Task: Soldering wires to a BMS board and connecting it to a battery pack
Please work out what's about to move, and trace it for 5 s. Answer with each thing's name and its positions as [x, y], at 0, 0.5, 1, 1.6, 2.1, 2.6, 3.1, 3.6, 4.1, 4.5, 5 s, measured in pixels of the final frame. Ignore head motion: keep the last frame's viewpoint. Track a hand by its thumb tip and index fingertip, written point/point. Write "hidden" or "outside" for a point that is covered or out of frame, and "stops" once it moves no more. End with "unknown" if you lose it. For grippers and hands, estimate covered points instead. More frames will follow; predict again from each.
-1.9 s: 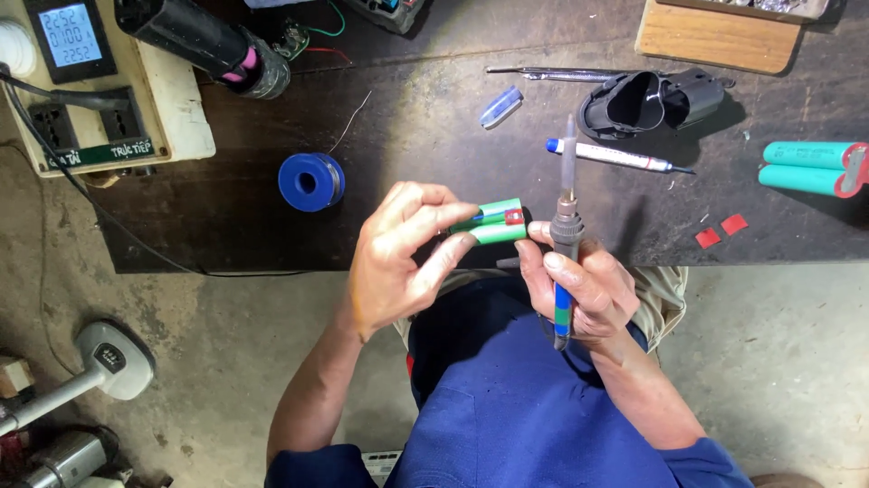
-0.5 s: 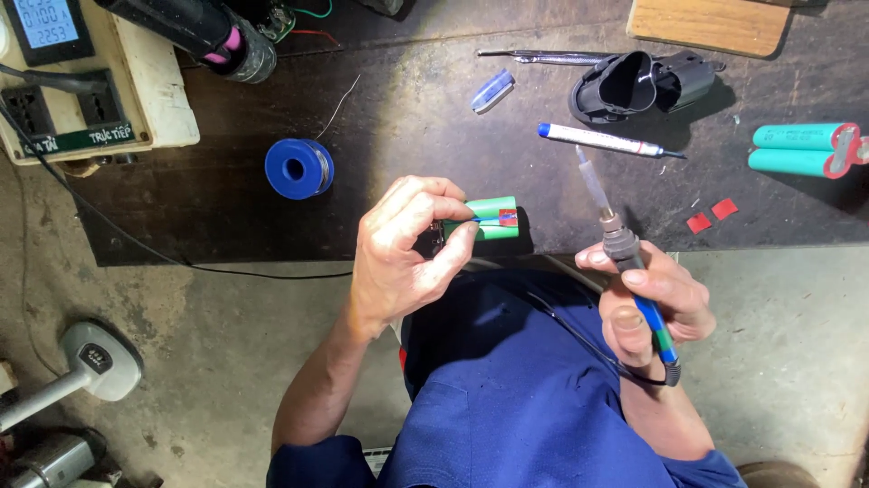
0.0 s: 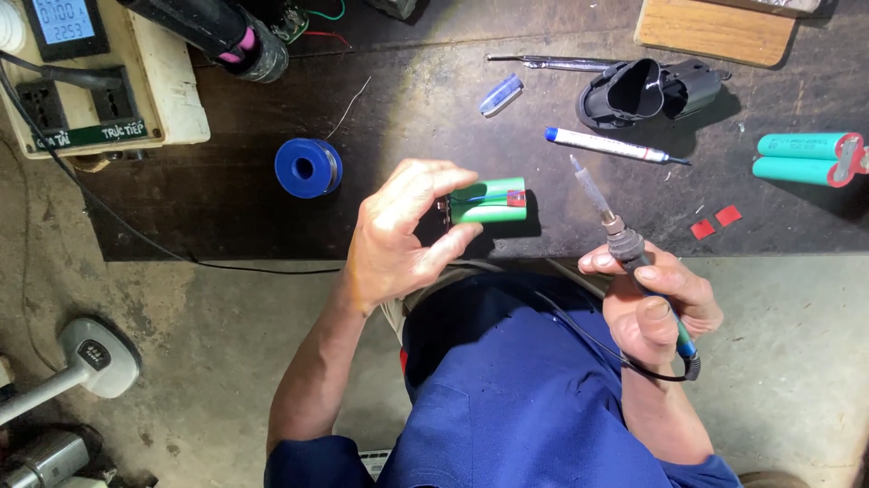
green battery pack with BMS board: [486, 201] [480, 176] [486, 210] [477, 171] [480, 208] [486, 222] stops
blue and green soldering iron: [630, 253] [619, 251] [608, 240] [579, 200] [616, 245] [648, 286] [636, 335] [620, 325] [594, 291] [577, 289] [577, 286]
blue spool of solder wire: [308, 168] [308, 168] [308, 168] [308, 168] [308, 168] [308, 168] [322, 168] [366, 329] [459, 335] stops
left hand: [479, 221]/[472, 180] [476, 209]/[469, 156] [470, 222]/[479, 186] [464, 188]/[470, 161] [453, 217]/[488, 180] [462, 195]/[531, 185] [359, 184]/[324, 142] [395, 289]/[400, 289] [485, 308]/[486, 319] stops
right hand: [651, 303]/[644, 276] [629, 301]/[631, 271] [560, 273]/[605, 256] [525, 232]/[569, 218] [565, 277]/[607, 266] [619, 338]/[652, 314] [663, 382]/[655, 351] [646, 344]/[631, 321] [624, 296]/[603, 283] [606, 290]/[586, 279] [607, 286]/[586, 276]

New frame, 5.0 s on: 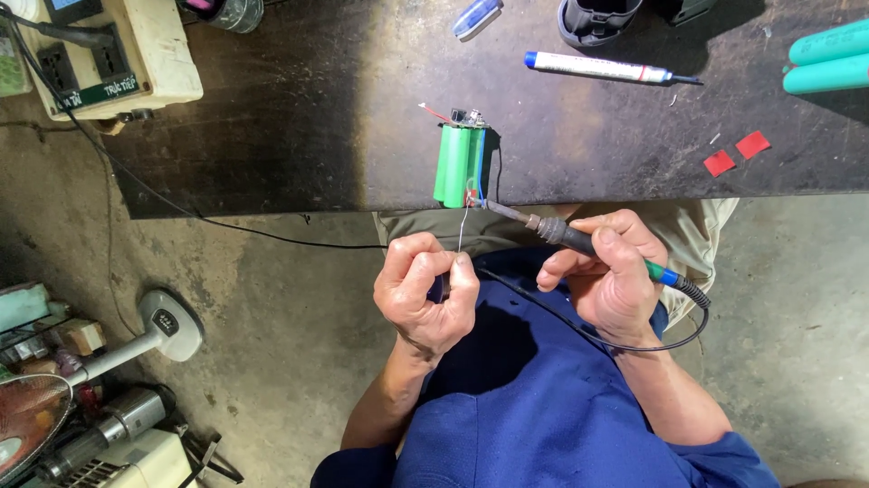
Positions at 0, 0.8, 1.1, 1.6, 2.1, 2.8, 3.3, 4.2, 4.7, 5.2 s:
blue and green soldering iron: [570, 237] [568, 236] [575, 236] [568, 236] [568, 236] [603, 254] [589, 246] [604, 261] [765, 298] outside
blue spool of solder wire: [440, 287] [437, 285] [439, 285] [440, 283] [440, 279] [430, 283] [436, 278] [408, 275] [326, 118] [328, 122]
left hand: [457, 252]/[459, 267] [454, 249]/[458, 266] [455, 250]/[456, 265] [459, 245]/[461, 260] [459, 241]/[461, 256] [458, 252]/[462, 267] [462, 249]/[466, 262] [434, 239]/[437, 257] [397, 93]/[328, 60] unknown
right hand: [603, 235]/[580, 227] [601, 234]/[578, 223] [605, 236]/[584, 226] [602, 236]/[580, 226] [601, 236]/[580, 226] [640, 256]/[616, 244] [627, 245]/[603, 234] [643, 257]/[615, 249] [784, 351]/[783, 314] outside

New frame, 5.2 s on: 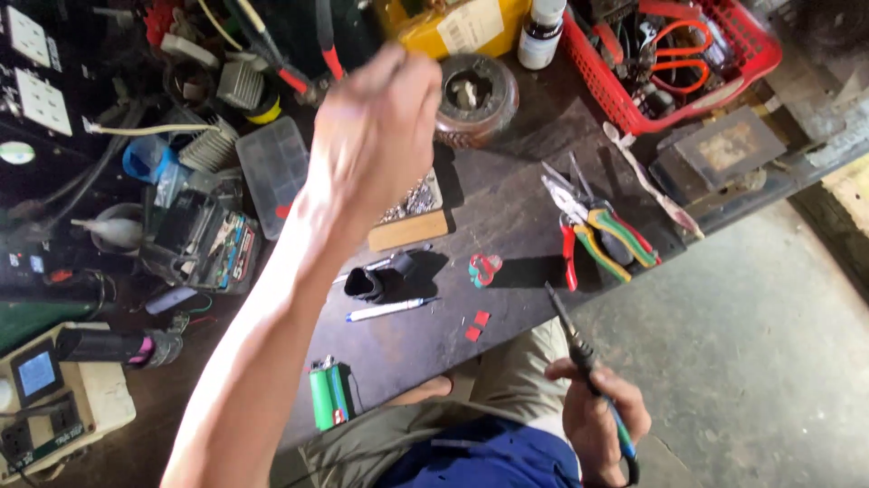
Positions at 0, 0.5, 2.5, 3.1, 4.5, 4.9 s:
blue and green soldering iron: [587, 366] [609, 342] [620, 358] [400, 425] [407, 434] [390, 389]
metal tweezers with blue end: hidden hidden hidden hidden [375, 467] [367, 425]
left hand: [426, 82]/[423, 100] outside unknown
right hand: [598, 405]/[599, 377] [623, 377]/[618, 356] [646, 397]/[615, 388] outside/[381, 461] [411, 474]/[389, 453] [373, 436]/[396, 418]

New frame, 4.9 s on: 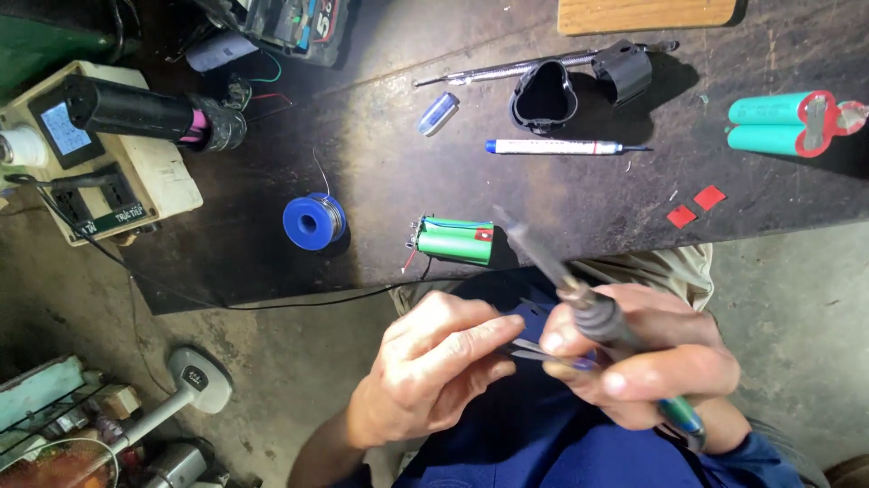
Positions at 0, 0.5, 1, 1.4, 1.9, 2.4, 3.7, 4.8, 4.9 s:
blue and green soldering iron: [603, 323] [683, 291] [666, 291] [660, 281] [656, 281] [649, 275] [625, 243] stops
metal tweezers with blue end: [550, 357] [386, 197] [412, 173] [416, 171] [417, 170] [422, 162] [434, 151] stops
left hand: [505, 361]/[514, 320] [416, 218]/[411, 199] [429, 194]/[425, 181] [434, 191]/[429, 185] [437, 189]/[426, 189] [438, 183]/[431, 178] [450, 176]/[443, 174] stops
right hand: [561, 378]/[623, 382] [735, 348]/[705, 291] [689, 325]/[678, 281] [693, 311]/[674, 272] [684, 312]/[664, 271] [672, 284]/[647, 254] [608, 232]/[606, 220] [602, 239]/[607, 221] [600, 239]/[607, 220]

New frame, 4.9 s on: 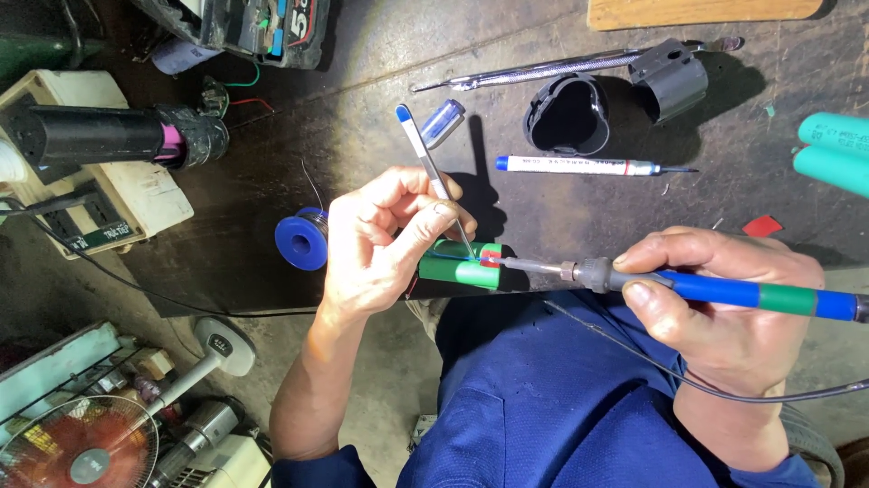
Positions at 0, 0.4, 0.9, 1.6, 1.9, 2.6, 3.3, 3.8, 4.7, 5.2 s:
metal tweezers with blue end: [436, 180] [441, 178] [443, 179] [443, 185] [443, 187] [453, 182] [465, 180] [464, 184] [468, 184] [472, 187]
left hand: [452, 210]/[450, 203] [455, 210]/[452, 205] [457, 211]/[457, 203] [458, 220]/[460, 202] [458, 219]/[460, 204] [467, 217]/[469, 203] [471, 214]/[480, 197] [472, 216]/[478, 202] [474, 219]/[480, 208] [475, 221]/[479, 216]
right hand: [627, 279]/[637, 255] [627, 279]/[635, 256] [627, 281]/[633, 257] [621, 284]/[629, 264] stops

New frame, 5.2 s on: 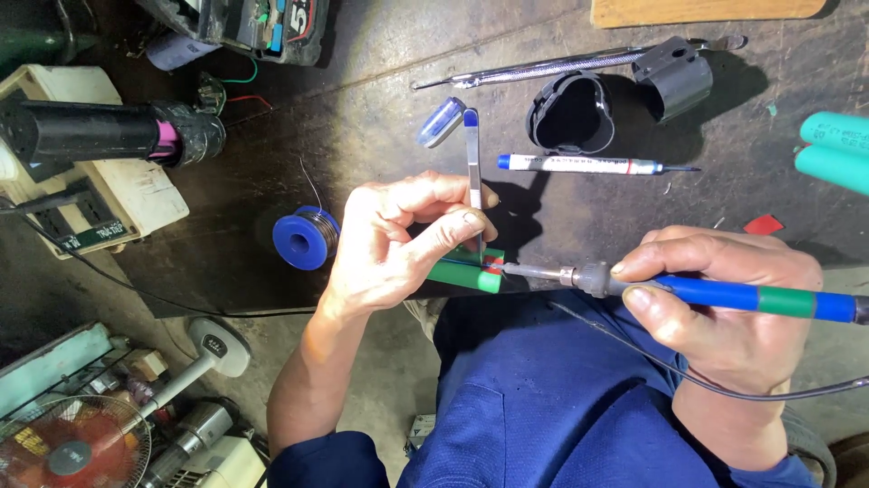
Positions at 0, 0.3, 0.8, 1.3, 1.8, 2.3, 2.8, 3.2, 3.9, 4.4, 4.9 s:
blue and green soldering iron: [652, 286] [668, 289] [703, 323] [843, 273] [812, 29] [856, 11] outside outside [680, 298] [662, 287] [665, 284]
right hand: [625, 283]/[628, 266] [658, 293]/[654, 266] [710, 330]/[697, 305] [823, 268]/outside [756, 17]/outside outside outside outside [687, 301]/[677, 274] [657, 285]/[655, 259] [668, 286]/[664, 258]

